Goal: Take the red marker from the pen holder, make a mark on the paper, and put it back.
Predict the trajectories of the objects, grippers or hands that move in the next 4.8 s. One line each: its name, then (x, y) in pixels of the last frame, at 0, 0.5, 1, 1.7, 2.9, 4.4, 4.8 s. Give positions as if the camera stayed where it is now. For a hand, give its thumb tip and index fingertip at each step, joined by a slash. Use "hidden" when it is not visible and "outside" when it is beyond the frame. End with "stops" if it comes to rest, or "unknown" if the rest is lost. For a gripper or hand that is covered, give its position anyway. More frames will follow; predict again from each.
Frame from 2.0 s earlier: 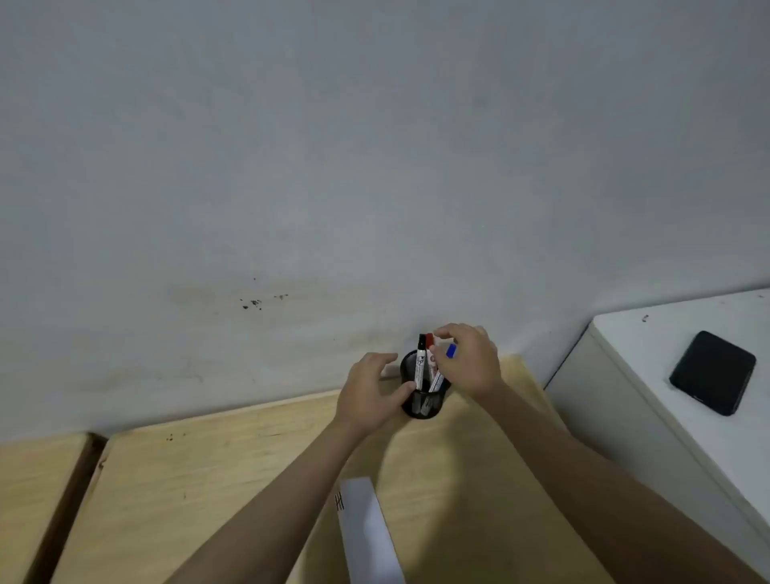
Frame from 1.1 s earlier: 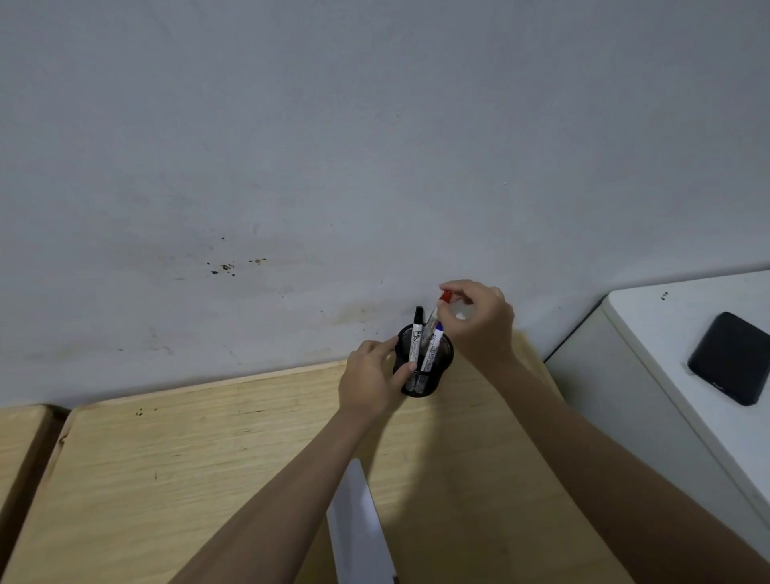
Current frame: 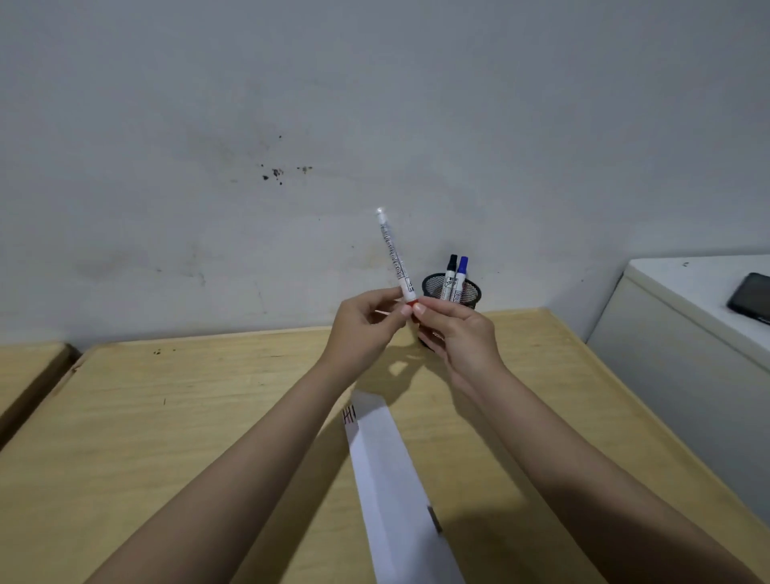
red marker: (396, 256) (457, 295) (553, 277) (446, 335) (402, 394) (401, 395) (407, 395)
red marker cap: (413, 303) (414, 341) (344, 380) (315, 385) (315, 393) (310, 390) (334, 386)
left hand: (407, 309)/(411, 291) (413, 345)/(419, 334) (341, 381)/(350, 393) (310, 388)/(317, 367) (370, 450)/(350, 411) (317, 395)/(323, 383) (326, 388)/(328, 376)
right hand: (415, 310)/(415, 299) (433, 295)/(431, 316) (531, 266)/(524, 282) (431, 329)/(428, 348) (379, 391)/(380, 400) (375, 378)/(376, 395) (383, 379)/(383, 396)

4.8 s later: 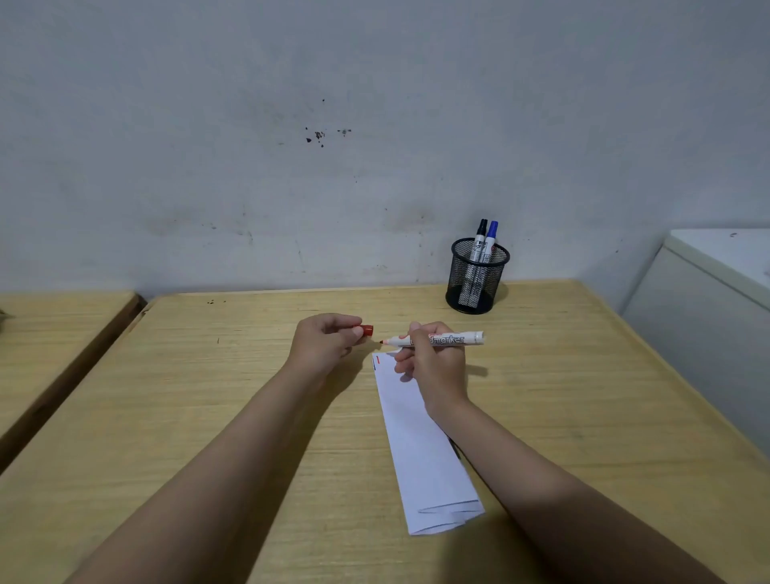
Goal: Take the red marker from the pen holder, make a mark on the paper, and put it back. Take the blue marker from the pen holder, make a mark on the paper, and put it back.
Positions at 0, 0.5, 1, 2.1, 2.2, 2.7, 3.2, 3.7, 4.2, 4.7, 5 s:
red marker: (433, 341) (442, 336) (442, 309) (481, 293) (495, 277) (507, 221) (502, 251) (490, 255) stops
blue marker: (484, 261) (484, 261) (484, 261) (484, 261) (484, 261) (484, 261) (484, 261) (493, 234) (525, 180) (435, 243) (455, 266)
red marker cap: (366, 330) (376, 329) (383, 311) (429, 249) (464, 225) (522, 184) (512, 234) (502, 231) (492, 228) stops
blue marker cap: (492, 229) (492, 229) (492, 229) (492, 229) (492, 229) (492, 229) (492, 229) (490, 216) (542, 203) (425, 294) (414, 310)
left hand: (359, 333)/(360, 323) (368, 331)/(372, 323) (376, 314)/(382, 310) (432, 253)/(423, 235) (442, 267)/(427, 248) (482, 249)/(459, 241) (479, 258)/(457, 250) (476, 259)/(454, 250) (478, 242)/(465, 246) (428, 253)/(432, 257) (426, 275)/(434, 287)
right hand: (411, 325)/(411, 340) (418, 316)/(416, 331) (410, 295)/(411, 308) (465, 285)/(455, 279) (479, 272)/(471, 255) (510, 203)/(511, 208) (495, 252)/(507, 251) (485, 218)/(487, 226) (531, 203)/(535, 203) (464, 254)/(461, 266) (446, 238)/(446, 257)

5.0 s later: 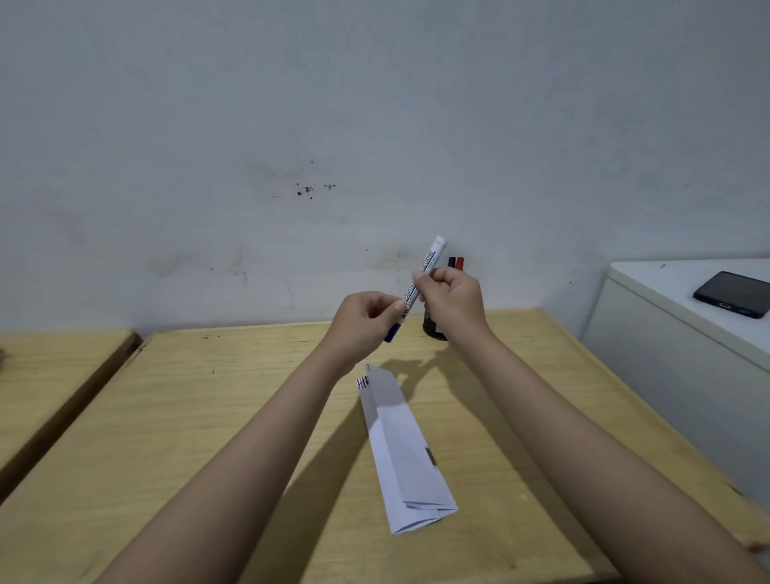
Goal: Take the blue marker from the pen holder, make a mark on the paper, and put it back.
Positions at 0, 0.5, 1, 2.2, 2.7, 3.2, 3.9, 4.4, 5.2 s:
blue marker: (416, 288) (430, 294) (469, 321) (397, 360) (397, 360) (398, 362) (399, 362) (399, 361) (409, 362)
blue marker cap: (392, 332) (380, 335) (368, 337) (339, 362) (342, 356) (351, 361) stops
left hand: (401, 302)/(408, 312) (400, 321)/(401, 344) (386, 345)/(373, 353) (379, 404)/(344, 373) (360, 372)/(345, 370) (348, 360)/(347, 354) (347, 366)/(352, 353) (368, 393)/(362, 383) (351, 361)/(358, 346)
right hand: (416, 271)/(417, 287) (415, 293)/(406, 310) (440, 312)/(440, 316) (379, 367)/(376, 373) (380, 369)/(378, 374) (380, 371)/(378, 376) (379, 371)/(379, 375) (379, 368)/(378, 373) (383, 363)/(383, 363)

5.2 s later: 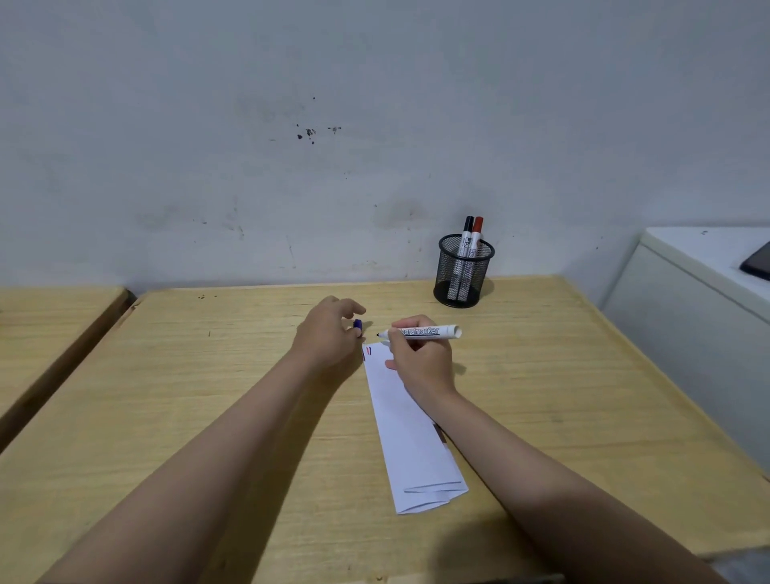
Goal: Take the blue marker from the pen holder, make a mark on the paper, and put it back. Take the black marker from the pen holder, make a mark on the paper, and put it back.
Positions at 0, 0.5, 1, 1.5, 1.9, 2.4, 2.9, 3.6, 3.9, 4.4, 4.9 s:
blue marker: (420, 334) (433, 315) (444, 282) (452, 235) (498, 199) (472, 253) stops
black marker: (461, 255) (461, 255) (461, 255) (461, 255) (461, 255) (461, 255) (456, 246) (444, 184) (383, 231) (405, 266) (422, 263)
blue marker cap: (357, 326) (376, 309) (389, 280) (436, 212) (513, 161) (474, 222) stops
black marker cap: (468, 224) (468, 224) (468, 224) (468, 224) (468, 224) (468, 224) (457, 219) (488, 179) (413, 265) (365, 305) (382, 290)
left hand: (356, 328)/(363, 312) (368, 310)/(373, 305) (383, 280)/(391, 277) (435, 210)/(439, 210) (464, 206)/(449, 194) (462, 244)/(443, 236) (461, 244)/(441, 241) (407, 224)/(410, 241) (396, 239)/(399, 251) (378, 278)/(388, 283) (377, 286)/(372, 314)
right hand: (390, 332)/(391, 332) (402, 310)/(402, 309) (407, 275)/(410, 279) (451, 238)/(454, 232) (494, 192)/(498, 192) (487, 234)/(510, 223) (455, 223)/(460, 214) (473, 181)/(479, 171) (407, 271)/(416, 263) (399, 249)/(400, 269) (405, 258)/(400, 280)

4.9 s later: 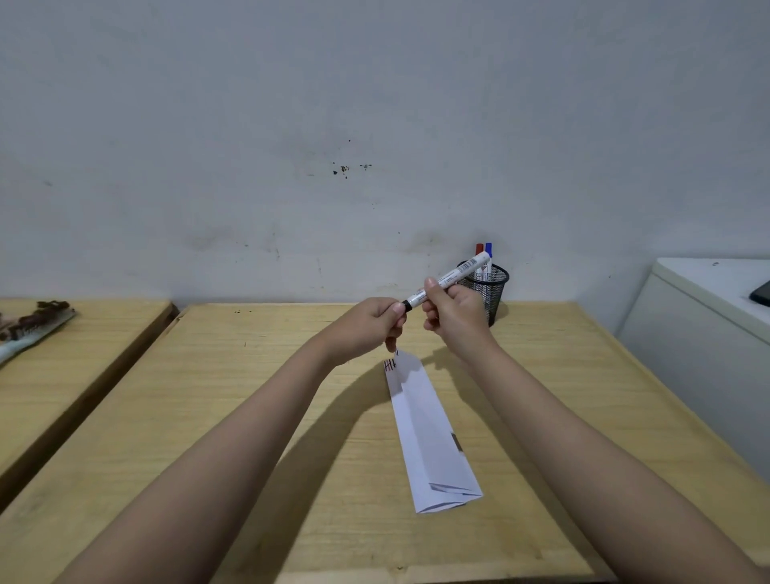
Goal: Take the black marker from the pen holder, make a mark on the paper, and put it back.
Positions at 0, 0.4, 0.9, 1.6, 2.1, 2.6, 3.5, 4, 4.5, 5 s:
black marker: (443, 282) (437, 282) (470, 320) (444, 350) (446, 350) (446, 349) (433, 344) (441, 345) (443, 339) (450, 325)
black marker cap: (405, 306) (404, 307) (381, 326) (371, 344) (373, 340) (374, 339) (374, 339) (374, 339) (371, 335) (391, 323)
left hand: (401, 302)/(397, 327) (402, 304)/(393, 326) (409, 363)/(386, 342) (362, 336)/(365, 336) (370, 332)/(378, 325) (400, 369)/(392, 352) (400, 377)/(394, 359) (399, 377)/(392, 359) (380, 338)/(381, 336) (386, 320)/(387, 317)
right hand: (426, 279)/(422, 297) (427, 279)/(418, 295) (444, 316)/(442, 321) (419, 350)/(418, 354) (418, 349)/(418, 354) (418, 348)/(419, 355) (412, 349)/(416, 361) (419, 346)/(422, 357) (418, 338)/(421, 346) (423, 320)/(424, 323)

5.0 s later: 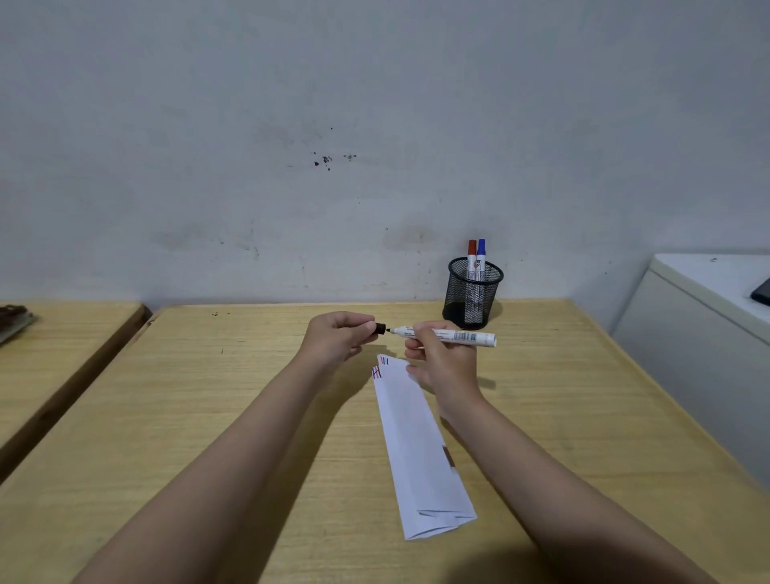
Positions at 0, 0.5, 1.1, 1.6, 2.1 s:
black marker: (443, 336) (454, 310) (444, 291) (498, 224) (486, 277)
black marker cap: (379, 329) (397, 308) (411, 282) (511, 186) (493, 251)
left hand: (373, 326)/(375, 322) (391, 306)/(395, 307) (409, 276)/(407, 277) (465, 242)/(449, 239) (478, 271)/(458, 267)
right hand: (413, 326)/(414, 329) (420, 303)/(421, 307) (429, 298)/(433, 285) (502, 205)/(506, 207) (490, 270)/(492, 271)

